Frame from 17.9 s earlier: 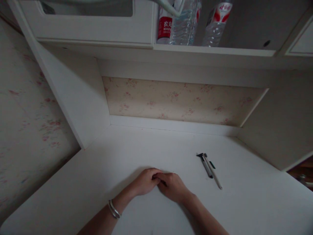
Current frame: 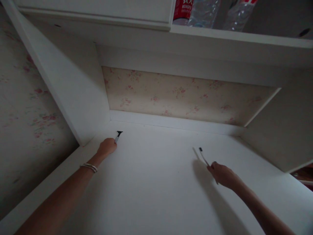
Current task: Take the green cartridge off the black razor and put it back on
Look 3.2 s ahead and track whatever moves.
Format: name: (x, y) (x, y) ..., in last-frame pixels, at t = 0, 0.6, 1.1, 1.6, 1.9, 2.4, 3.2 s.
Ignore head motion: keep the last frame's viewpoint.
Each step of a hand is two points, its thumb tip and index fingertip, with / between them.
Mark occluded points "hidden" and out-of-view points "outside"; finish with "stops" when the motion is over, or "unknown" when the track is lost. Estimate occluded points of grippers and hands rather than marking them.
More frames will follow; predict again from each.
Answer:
white toothbrush: (208, 165) (130, 145) (123, 143) stops
green razor cartridge: (217, 164) (217, 164) (217, 164) (217, 164) (217, 164) (214, 163) (201, 160)
left hand: (114, 143)/(114, 145) (116, 141)/(118, 140) stops
right hand: (209, 167)/(211, 172) (130, 149)/(131, 155) (124, 145)/(127, 148) (197, 152)/(195, 149) (225, 171)/(214, 159) (217, 167)/(214, 163) (205, 166)/(197, 157)

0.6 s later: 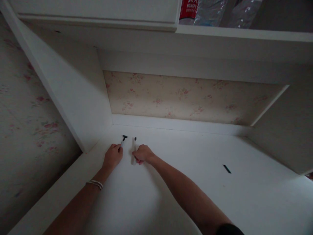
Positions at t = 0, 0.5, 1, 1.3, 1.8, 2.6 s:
white toothbrush: (134, 151) (127, 148) stops
green razor cartridge: (227, 168) (227, 168) (227, 168) (227, 168) (224, 167) (210, 164)
right hand: (134, 155)/(136, 161) (128, 151)/(132, 154) (205, 156)/(202, 153) (237, 176)/(223, 163) (227, 171)/(223, 167) (214, 170)/(205, 160)

